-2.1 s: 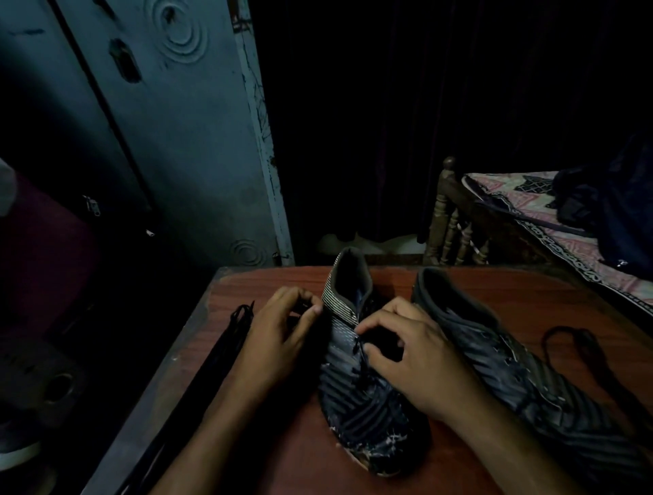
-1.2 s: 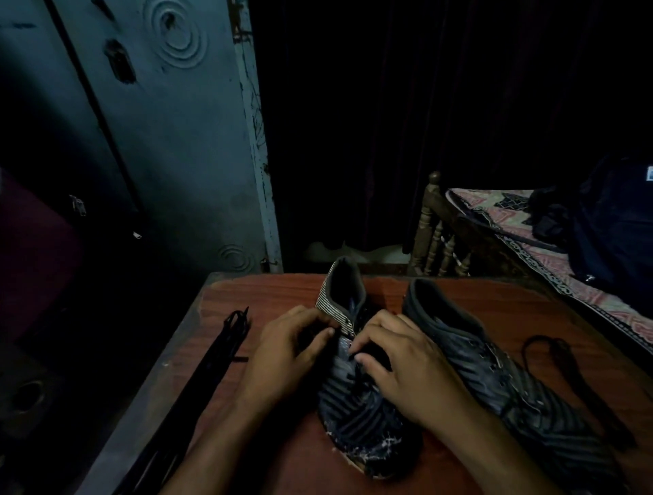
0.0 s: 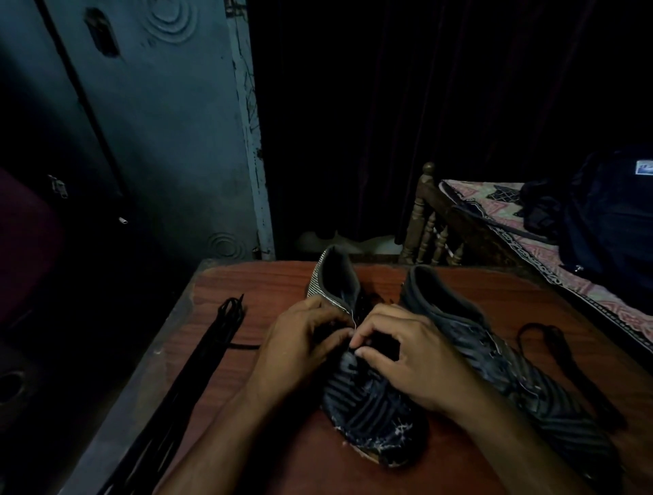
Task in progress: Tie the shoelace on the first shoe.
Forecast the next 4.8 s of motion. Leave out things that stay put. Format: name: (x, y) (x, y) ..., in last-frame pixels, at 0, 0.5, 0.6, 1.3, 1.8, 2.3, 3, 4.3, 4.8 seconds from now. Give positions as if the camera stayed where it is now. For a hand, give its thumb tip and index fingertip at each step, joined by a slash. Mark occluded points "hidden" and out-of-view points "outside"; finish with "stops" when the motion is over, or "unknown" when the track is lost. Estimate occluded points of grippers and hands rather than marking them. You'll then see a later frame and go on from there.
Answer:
worn black striped shoe: (363, 369) (364, 369) (365, 369) (367, 367) (367, 369) (358, 366) (362, 370) (351, 382) (344, 388)
black shoelace: (352, 347) (357, 344) (359, 345) (358, 343) (362, 341) (350, 342) (342, 335) (342, 356) (335, 362)
left hand: (355, 329)/(355, 326) (356, 337)/(355, 326) (358, 339)/(359, 325) (354, 326)/(346, 333) (357, 328)/(353, 337) (325, 302)/(325, 316) (324, 313)/(330, 317) (318, 290)/(318, 284) (318, 309)/(324, 310)
right hand: (356, 349)/(353, 346) (373, 336)/(361, 333) (372, 334)/(361, 329) (369, 330)/(365, 323) (366, 335)/(378, 336) (359, 341)/(355, 329) (349, 344)/(361, 340) (348, 348)/(344, 350) (340, 355)/(335, 356)

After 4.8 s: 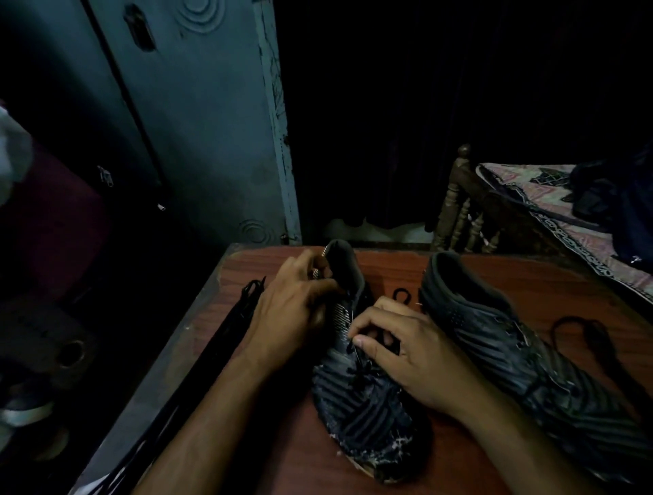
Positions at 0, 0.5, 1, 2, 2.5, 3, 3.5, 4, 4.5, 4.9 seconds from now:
worn black striped shoe: (360, 371) (353, 366) (360, 366) (352, 369) (350, 365) (350, 365) (350, 365) (350, 365) (351, 368) (349, 363)
black shoelace: (351, 345) (349, 340) (335, 349) (344, 340) (374, 370) (416, 281) (348, 327) (336, 358) (335, 350) (334, 364)
left hand: (335, 292)/(343, 294) (321, 286)/(338, 268) (344, 360)/(338, 381) (309, 327)/(335, 349) (398, 312)/(418, 373) (325, 322)/(328, 307) (292, 315)/(289, 312) (292, 335)/(297, 330) (315, 348)/(323, 333) (315, 340)/(316, 330)
right hand: (355, 338)/(350, 339) (366, 344)/(364, 328) (365, 346)/(362, 345) (355, 362)/(346, 339) (400, 306)/(363, 294) (476, 240)/(504, 267) (374, 301)/(389, 327) (355, 383)/(355, 382) (356, 334)/(353, 333) (344, 307)/(345, 294)

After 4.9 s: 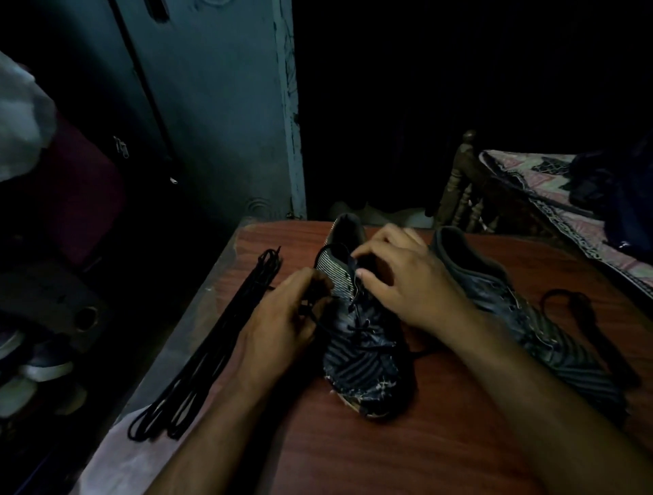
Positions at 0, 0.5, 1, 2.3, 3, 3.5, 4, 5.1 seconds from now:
worn black striped shoe: (359, 322) (360, 326) (359, 329) (350, 334) stops
black shoelace: (347, 320) (348, 322) (345, 317) (344, 315) (362, 311) (396, 316) (387, 283) (410, 263)
left hand: (329, 300)/(331, 290) (327, 300)/(319, 301) (329, 301)/(323, 297) (339, 311)/(330, 297) (316, 318)/(340, 263) (314, 318)/(338, 262) (316, 319)/(338, 262) (316, 320)/(341, 268)
right hand: (356, 271)/(357, 261) (356, 281)/(349, 279) (346, 301)/(348, 296) (343, 309)/(345, 308) (362, 300)/(376, 300) (418, 251)/(427, 261) (395, 257)/(409, 280) (462, 211)/(465, 235)

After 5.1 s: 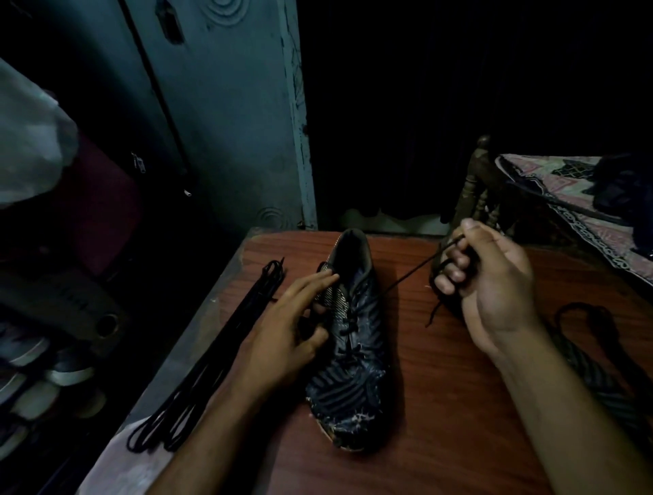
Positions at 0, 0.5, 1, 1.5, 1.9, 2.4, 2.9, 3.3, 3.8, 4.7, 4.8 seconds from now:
worn black striped shoe: (350, 345) (354, 345) (354, 345) (354, 345) (354, 345) (354, 345) (354, 345) (354, 345) (354, 345) (367, 355) (369, 356)
black shoelace: (408, 276) (380, 311) (362, 289) (349, 295) (356, 282) (395, 297) (360, 298) (353, 303) (352, 306) (356, 317) (357, 318)
left hand: (316, 332)/(340, 279) (297, 308)/(321, 258) (334, 279)/(349, 284) (301, 324)/(306, 335) (351, 281)/(346, 298) (319, 308)/(328, 306) (351, 301)/(354, 298) (339, 304)/(351, 290) (342, 307)/(353, 296) (351, 306)/(345, 293) (351, 306)/(345, 294)
right hand: (463, 221)/(464, 246) (387, 284)/(411, 308) (361, 304)/(366, 276) (403, 265)/(392, 264) (362, 282)/(351, 276) (471, 245)/(464, 270) (365, 294)/(362, 284) (356, 315)/(356, 296) (359, 307)/(355, 294) (363, 306)/(355, 301) (364, 304)/(358, 303)

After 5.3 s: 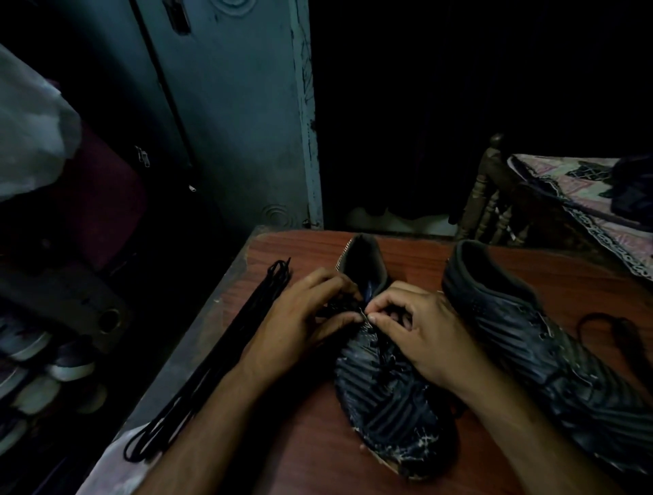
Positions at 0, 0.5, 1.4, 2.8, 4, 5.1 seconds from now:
worn black striped shoe: (383, 363) (382, 360) (394, 349) (393, 326) (395, 348) (382, 342)
black shoelace: (366, 322) (372, 329) (364, 305) (378, 316) (380, 304) (381, 298)
left hand: (363, 313)/(358, 298) (364, 320)/(361, 309) (351, 312)/(339, 307) (366, 313)/(366, 319) (300, 305)/(326, 280) (344, 302)/(351, 302)
right hand: (370, 316)/(368, 319) (370, 316)/(376, 316) (371, 317)/(380, 283) (322, 370)/(306, 360) (386, 309)/(391, 311) (418, 271)/(434, 306)

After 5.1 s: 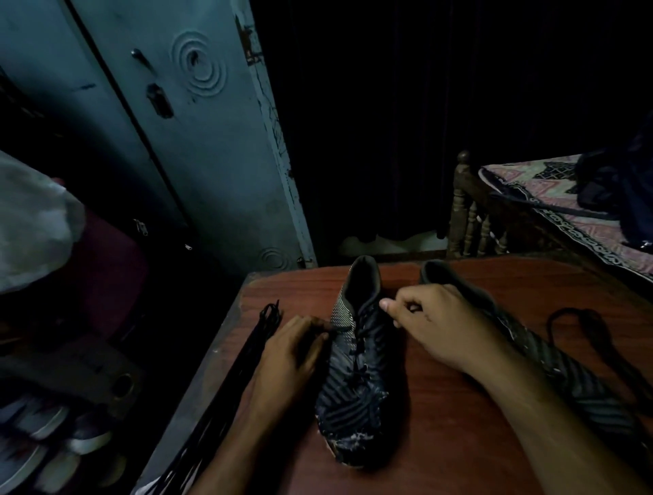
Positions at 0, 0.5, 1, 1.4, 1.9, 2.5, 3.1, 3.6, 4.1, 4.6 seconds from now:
black shoelace: (357, 327) (355, 320) (363, 330) (363, 336) (335, 345) (323, 333) (331, 334) (356, 337) (359, 335) (361, 333)
left hand: (327, 334)/(333, 334) (355, 317)/(373, 305) (308, 367)/(308, 371) (363, 341)/(370, 358) (294, 380)/(295, 387) (235, 353)/(250, 364) (319, 301)/(326, 291) (348, 311)/(350, 316) (353, 320)/(358, 318) (359, 325)/(358, 327)
right hand: (382, 297)/(403, 327) (355, 302)/(368, 337) (413, 254)/(425, 297) (354, 300)/(391, 334) (374, 285)/(404, 319) (385, 308)/(380, 311) (378, 310)/(364, 288) (374, 330)/(372, 327) (373, 329)/(367, 326) (370, 331)/(362, 328)

